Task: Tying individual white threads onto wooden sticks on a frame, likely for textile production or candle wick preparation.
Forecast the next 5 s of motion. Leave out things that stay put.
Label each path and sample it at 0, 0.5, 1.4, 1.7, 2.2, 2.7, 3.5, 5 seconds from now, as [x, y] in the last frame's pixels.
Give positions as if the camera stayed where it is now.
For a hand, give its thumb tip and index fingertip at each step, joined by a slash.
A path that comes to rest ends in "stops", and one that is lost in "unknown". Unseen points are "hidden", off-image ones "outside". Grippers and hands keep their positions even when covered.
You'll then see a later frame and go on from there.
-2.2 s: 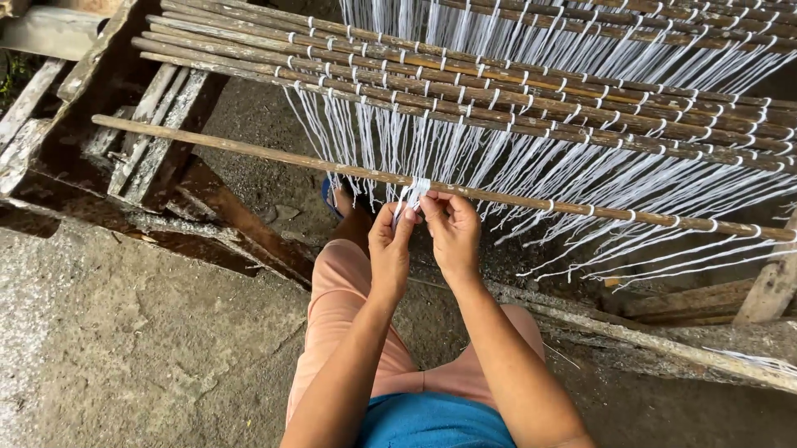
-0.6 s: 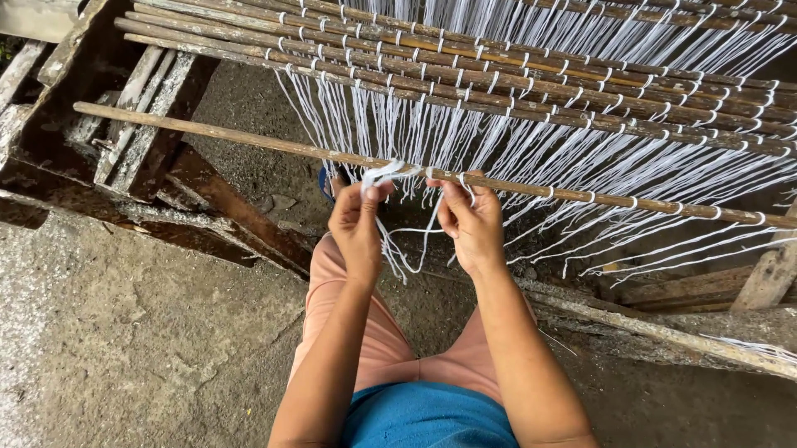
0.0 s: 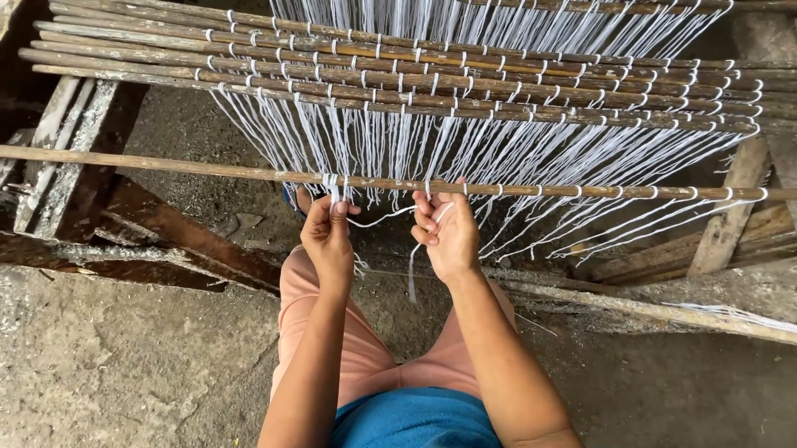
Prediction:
small bunch of white threads: [336, 193] [337, 195] [337, 192] [332, 194] [295, 185] [299, 186] [296, 185] [291, 197]
left hand: [339, 199]/[347, 199] [336, 205]/[343, 203] [330, 210]/[339, 211] [322, 206]/[331, 206] [280, 190]/[289, 194] [295, 199]/[303, 200] [292, 208]/[295, 203] [273, 214]/[282, 210]
right hand: [458, 182]/[416, 195] [394, 288]/[408, 278] [352, 210]/[342, 192] [346, 189]/[345, 187] [376, 186]/[354, 187] [369, 211]/[345, 221] [297, 200]/[290, 198] [293, 204]/[289, 205]

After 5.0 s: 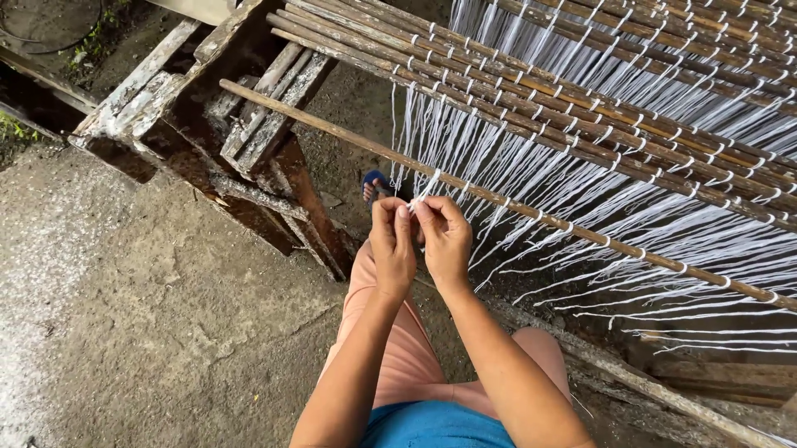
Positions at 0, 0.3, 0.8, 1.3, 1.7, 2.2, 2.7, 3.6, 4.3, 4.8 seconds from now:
small bunch of white threads: [420, 198] [424, 196] [410, 209] [402, 227] [406, 216] [412, 196] [405, 185] [377, 183] [372, 194] [386, 202]
left hand: [400, 208]/[407, 206] [387, 186]/[395, 187] [394, 229]/[398, 227] [384, 240]/[390, 244] [381, 228]/[386, 232] [419, 198]/[430, 197] [393, 175]/[405, 188] [379, 180]/[395, 187] [374, 209]/[387, 220] [318, 175]/[321, 158]
right hand: [419, 204]/[415, 204] [432, 203]/[424, 203] [413, 209]/[414, 202] [405, 232]/[403, 233] [407, 229]/[388, 227] [401, 242]/[396, 240] [407, 207]/[400, 206] [393, 217]/[394, 217] [413, 293]/[405, 281] [510, 345]/[498, 334]

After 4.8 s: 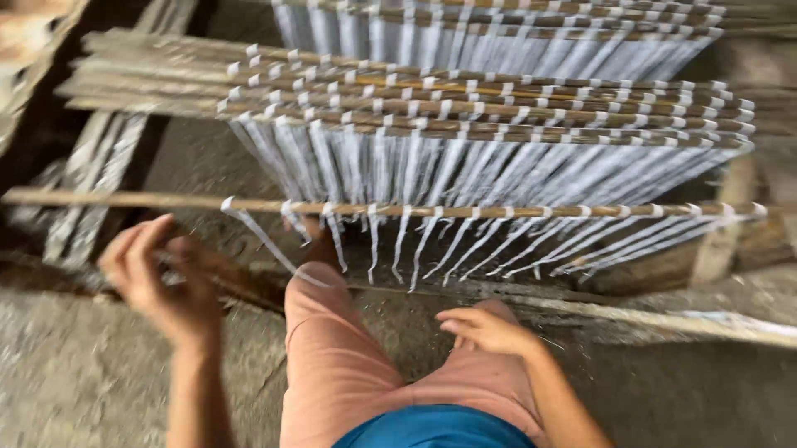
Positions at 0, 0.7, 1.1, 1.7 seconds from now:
wooden stick with white threads: [417, 212] [464, 170] [471, 150] [465, 127]
right hand: [451, 324]/[440, 317] outside [773, 184]/outside [736, 151]/[763, 67]

